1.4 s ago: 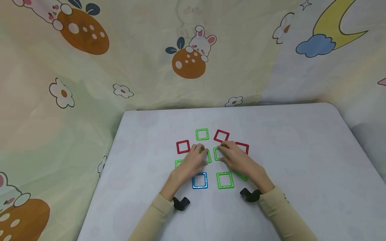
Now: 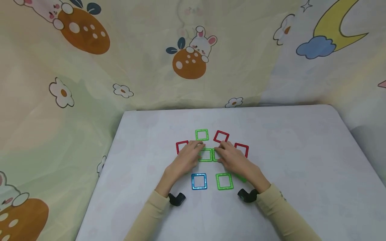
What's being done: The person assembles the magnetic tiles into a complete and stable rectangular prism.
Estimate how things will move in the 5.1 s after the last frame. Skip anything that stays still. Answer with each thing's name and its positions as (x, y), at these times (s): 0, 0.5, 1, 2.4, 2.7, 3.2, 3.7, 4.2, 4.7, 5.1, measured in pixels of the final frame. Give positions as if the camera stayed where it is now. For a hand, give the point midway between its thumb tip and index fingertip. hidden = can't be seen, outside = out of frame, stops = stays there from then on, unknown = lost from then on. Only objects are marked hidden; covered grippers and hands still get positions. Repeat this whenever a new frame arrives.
red square magnetic tile: (183, 147) (183, 147) (185, 147) (191, 149) (194, 151) (198, 152) stops
left hand: (205, 152) (189, 149) (190, 148) (195, 150) (197, 151) (202, 153) (203, 151) (201, 146) (200, 146) (198, 146)

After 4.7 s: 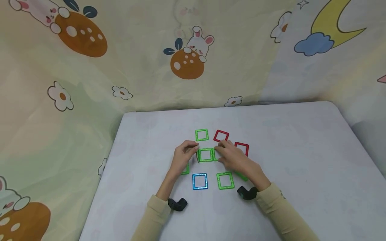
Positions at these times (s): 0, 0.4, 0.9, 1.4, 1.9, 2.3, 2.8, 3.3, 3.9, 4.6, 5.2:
blue square magnetic tile: (200, 181) (200, 181) (200, 181) (200, 181) (200, 181) (200, 182) (201, 181) (201, 182) (201, 182) (206, 168) (205, 162)
right hand: (217, 154) (217, 154) (213, 159) (204, 177) (199, 184) (199, 185) (199, 184) (199, 179) (199, 177) (205, 168) (205, 162)

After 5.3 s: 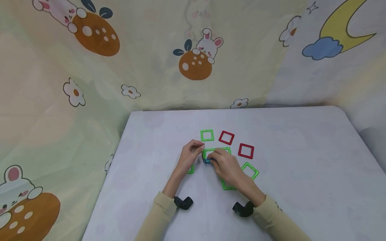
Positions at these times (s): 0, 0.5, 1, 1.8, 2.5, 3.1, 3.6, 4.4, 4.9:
green square magnetic tile: (230, 181) (230, 181) (230, 181) (230, 181) (230, 181) (230, 181) (230, 182) (228, 174) (227, 169)
right hand: (210, 162) (210, 160) (215, 158) (227, 174) (228, 182) (228, 182) (228, 179) (227, 172) (226, 169)

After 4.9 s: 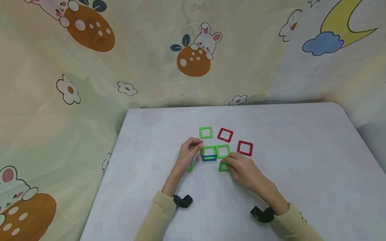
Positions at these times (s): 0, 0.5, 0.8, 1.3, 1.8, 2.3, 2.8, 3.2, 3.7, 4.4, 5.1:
green square magnetic tile: (226, 167) (225, 159) stops
green square magnetic tile: (248, 169) (248, 169) (248, 169) (248, 169) (248, 169) (248, 169) (248, 169) (247, 168) (247, 167) (244, 167) (243, 162)
right hand: (225, 167) (223, 162) (223, 159) (223, 157) (227, 156) (236, 160) (243, 166) (242, 169) (243, 168) (241, 168) (239, 163)

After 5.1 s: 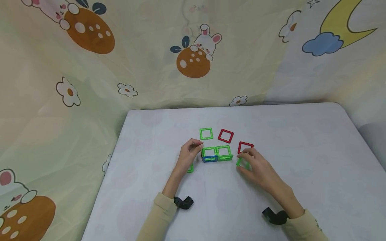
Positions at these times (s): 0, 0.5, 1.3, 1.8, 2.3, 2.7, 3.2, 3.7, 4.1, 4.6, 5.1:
green square magnetic tile: (224, 152) (224, 152) (224, 152) (224, 152) (224, 152) (224, 153) (227, 157) (223, 166) (218, 170) (211, 173) (211, 173)
red square magnetic tile: (202, 152) (202, 152) (202, 152) (202, 152) (202, 152) (201, 152) (205, 150) (206, 148) (207, 148) (210, 149) (210, 149)
green square magnetic tile: (225, 158) (225, 158) (225, 158) (225, 158) (225, 158) (225, 160) (226, 164) (218, 170) (212, 173) (204, 172) (204, 172)
green square magnetic tile: (244, 163) (241, 158) (234, 153) (232, 151) (231, 150) (232, 151) (234, 158) (229, 169) (222, 177) (211, 181) (211, 181)
left hand: (204, 145) (204, 145) (204, 145) (204, 145) (204, 145) (204, 144) (210, 142) (211, 141) (206, 143) (207, 146) (208, 146)
right hand: (240, 164) (239, 159) (234, 155) (233, 154) (233, 151) (232, 152) (233, 161) (233, 172) (227, 180) (218, 186) (227, 175)

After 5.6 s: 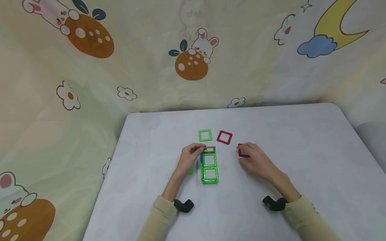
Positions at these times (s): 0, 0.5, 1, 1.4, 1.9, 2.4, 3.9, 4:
red square magnetic tile: (245, 150) (245, 150) (245, 150) (245, 150) (243, 151) (241, 154) (224, 157) (223, 157)
right hand: (241, 155) (242, 150) (243, 151) (243, 152) (241, 153) (240, 154) (223, 160) (222, 160)

